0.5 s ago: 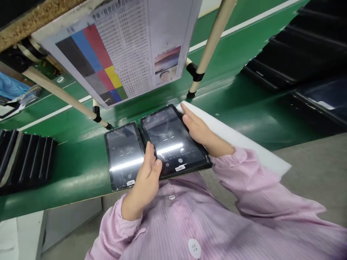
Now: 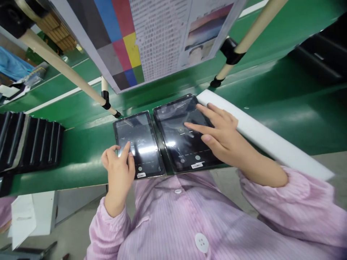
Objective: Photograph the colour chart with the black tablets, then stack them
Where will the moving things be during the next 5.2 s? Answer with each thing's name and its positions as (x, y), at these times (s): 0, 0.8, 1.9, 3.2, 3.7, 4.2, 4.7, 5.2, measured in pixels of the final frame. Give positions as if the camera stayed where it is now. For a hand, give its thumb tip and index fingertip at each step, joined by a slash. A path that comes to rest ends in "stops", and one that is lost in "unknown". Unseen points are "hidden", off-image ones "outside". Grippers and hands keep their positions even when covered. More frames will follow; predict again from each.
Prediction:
black tablet: (185, 134) (185, 134) (147, 145) outside outside outside outside hidden
left hand: (129, 153)/(130, 144) (142, 153)/(145, 143) (136, 167)/(126, 148) (313, 213)/outside (180, 165)/(181, 159) (162, 154)/(163, 151) (148, 120)/(144, 115) (148, 120)/(144, 118)
right hand: (197, 134)/(183, 127) (223, 127)/(211, 123) (164, 134)/(166, 113) unknown

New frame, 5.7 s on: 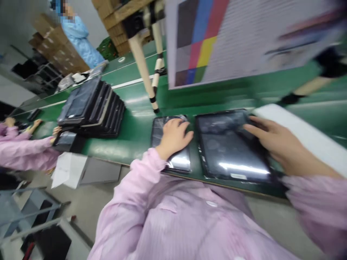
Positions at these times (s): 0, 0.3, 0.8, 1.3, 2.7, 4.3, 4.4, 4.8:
long white foam strip: (306, 137) (306, 137) (306, 137) outside (269, 145) outside outside outside
left hand: (191, 133)/(189, 125) (163, 162)/(168, 155) (162, 155)/(167, 156) (167, 152)/(171, 144) (166, 173)/(169, 163) (179, 174)/(181, 167) (177, 174)/(180, 166) (162, 167)/(151, 142)
right hand: (241, 125)/(243, 118) (265, 149)/(257, 142) (241, 156)/(234, 149) (309, 160)/(339, 147) (255, 152)/(240, 143) outside (341, 166)/outside (266, 167)/(272, 145)

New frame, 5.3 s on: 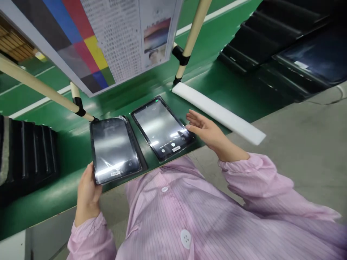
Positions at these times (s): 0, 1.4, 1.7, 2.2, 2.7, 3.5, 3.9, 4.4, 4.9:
black tablet with wrinkled film: (115, 149) (126, 99) (124, 100) (122, 101) (128, 132) (119, 149) stops
black tablet: (163, 128) (163, 128) (163, 128) (163, 128) (163, 128) (163, 128) (163, 128) (167, 128) (149, 115)
left hand: (92, 163)/(98, 160) (147, 149)/(85, 145) (148, 153)/(84, 154) (153, 159)/(84, 162) (99, 167)/(86, 152) (98, 162)/(95, 153) (128, 156)/(120, 143) (154, 146)/(141, 135) (149, 156)/(119, 139)
right hand: (184, 126)/(186, 110) (179, 98)/(143, 108) (175, 103)/(145, 109) (178, 109)/(146, 108) (211, 132)/(169, 49) (180, 105)/(174, 99) (181, 118)/(178, 114) (179, 107)/(174, 107) (189, 103)/(170, 93)

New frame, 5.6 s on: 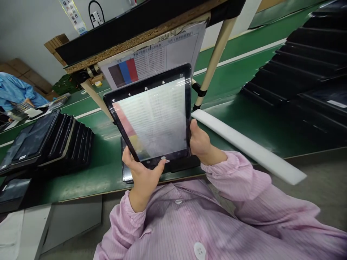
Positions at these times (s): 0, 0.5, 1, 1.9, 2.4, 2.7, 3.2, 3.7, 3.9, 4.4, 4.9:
black tablet: (153, 118) (152, 119) (164, 131) (179, 143) (176, 143) (176, 143) (176, 143) (178, 144) (178, 145) (137, 156) (148, 157)
left hand: (163, 157)/(129, 146) (162, 160)/(130, 148) (135, 151)/(133, 141) (166, 156)/(158, 148) (134, 160)/(133, 153) (133, 159)/(131, 152) (140, 159)/(142, 152) (170, 155)/(162, 144) (171, 153)/(161, 139) (119, 157)/(116, 152) (132, 153)/(130, 146)

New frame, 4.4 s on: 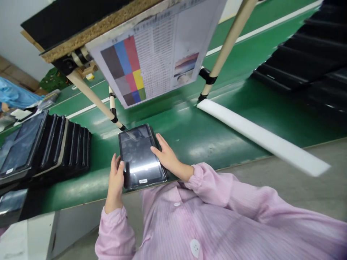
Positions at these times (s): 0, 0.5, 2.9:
black tablet: (141, 157) (154, 158) hidden
left hand: (122, 159)/(117, 153) (136, 154)/(132, 146) (57, 174)/(56, 175)
right hand: (149, 147)/(152, 133) (160, 144)/(161, 130) (132, 162)/(130, 160)

